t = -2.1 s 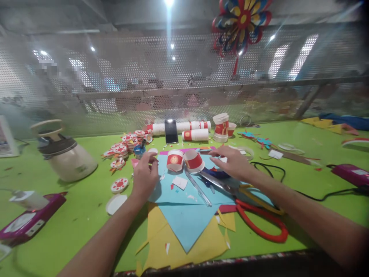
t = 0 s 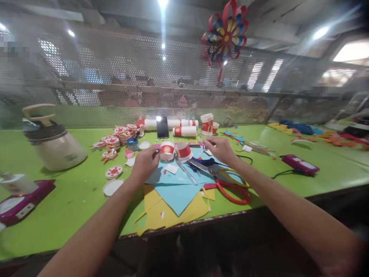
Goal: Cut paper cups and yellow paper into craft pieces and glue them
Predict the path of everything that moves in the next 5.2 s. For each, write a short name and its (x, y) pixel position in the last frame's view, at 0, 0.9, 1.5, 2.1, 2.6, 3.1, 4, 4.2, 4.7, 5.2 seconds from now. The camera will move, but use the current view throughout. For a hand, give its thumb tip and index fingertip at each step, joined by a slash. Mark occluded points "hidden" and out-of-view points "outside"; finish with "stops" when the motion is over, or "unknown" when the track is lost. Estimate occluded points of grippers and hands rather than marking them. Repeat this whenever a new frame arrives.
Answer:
yellow paper sheet: (169, 212) (169, 212) (169, 212) (169, 212) (169, 212) (177, 204) (179, 205) (183, 206) (191, 258) (240, 161)
light blue paper sheets: (178, 182) (178, 182) (178, 182) (180, 178) (180, 167) (182, 166) (182, 166) (182, 166) (182, 169) (167, 170)
left hand: (158, 153)/(162, 151) (159, 154)/(162, 149) (165, 156)/(168, 151) (172, 194)/(176, 197) (168, 169)/(170, 173) (170, 167)/(173, 168) (171, 171)/(172, 173) (171, 171)/(171, 174) (172, 173)/(171, 175) (177, 208)/(181, 205)
right hand: (202, 143)/(203, 144) (211, 208)/(205, 207) (212, 207)/(205, 196) (211, 194)/(209, 196) (214, 196)/(209, 197) (207, 227)/(202, 213) (206, 221)/(195, 218) (215, 221)/(204, 216) (236, 266)/(220, 253) (260, 166)/(254, 167)

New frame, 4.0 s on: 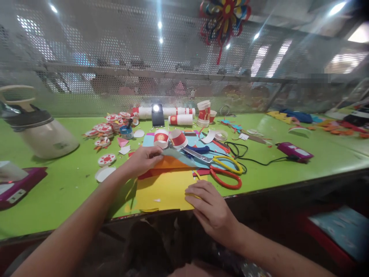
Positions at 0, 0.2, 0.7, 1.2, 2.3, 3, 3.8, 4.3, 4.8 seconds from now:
yellow paper sheet: (167, 190) (170, 190) (172, 237) (227, 146) (175, 178) (175, 174) (175, 174) (177, 176) (177, 177)
light blue paper sheets: (175, 154) (175, 154) (175, 157) (162, 158) stops
left hand: (163, 158)/(164, 161) (163, 159)/(163, 162) (164, 160)/(164, 162) (168, 192)/(172, 190) (157, 201)/(163, 201) (166, 197)/(166, 202) (168, 192)/(169, 197) (170, 190)/(168, 195) (170, 191)/(167, 195)
right hand: (195, 204)/(185, 201) (204, 204)/(192, 200) (220, 243)/(205, 233) (252, 151)/(246, 153) (201, 194)/(192, 190) (198, 184)/(199, 190) (200, 184)/(200, 189) (203, 186)/(203, 189) (203, 186)/(201, 183)

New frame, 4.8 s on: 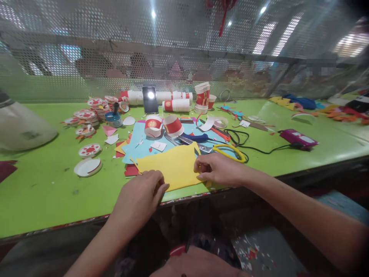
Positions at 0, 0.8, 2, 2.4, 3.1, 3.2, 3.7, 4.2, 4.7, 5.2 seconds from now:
left hand: (163, 184)/(160, 188) (163, 184)/(159, 190) (168, 190)/(172, 190) (168, 198)/(175, 193) (150, 203)/(165, 194) (148, 204)/(165, 195) (154, 201)/(171, 193) (151, 201)/(166, 192) (135, 209)/(155, 198) (118, 212)/(143, 200)
right hand: (200, 177)/(198, 174) (201, 176)/(195, 175) (205, 182)/(187, 184) (199, 191)/(179, 189) (231, 190)/(201, 185) (230, 190)/(202, 184) (217, 190)/(199, 183) (217, 198)/(198, 186) (224, 194)/(205, 187) (220, 191)/(206, 187)

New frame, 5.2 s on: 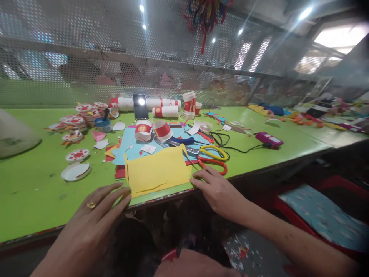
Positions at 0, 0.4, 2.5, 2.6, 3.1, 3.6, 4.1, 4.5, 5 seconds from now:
yellow paper sheet: (157, 171) (160, 162) (157, 185) (156, 186) (158, 183) (156, 185) stops
scissors with red and yellow handles: (198, 154) (198, 154) hidden (228, 256) (219, 250) (215, 251) stops
right hand: (204, 186)/(192, 184) (190, 181)/(192, 184) unknown

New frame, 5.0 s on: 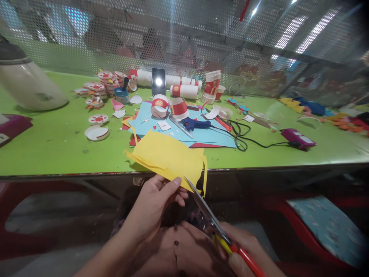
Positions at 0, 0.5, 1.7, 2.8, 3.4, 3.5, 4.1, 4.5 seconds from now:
scissors with red and yellow handles: (217, 226) (215, 228) (213, 221) (216, 217) (214, 218) stops
right hand: (226, 253)/(205, 234) (223, 254)/(202, 233) (223, 239)/(199, 228) (227, 243)/(205, 237) (223, 237)/(199, 229) (221, 238)/(198, 230) (213, 230)/(197, 229) (221, 238)/(199, 226)

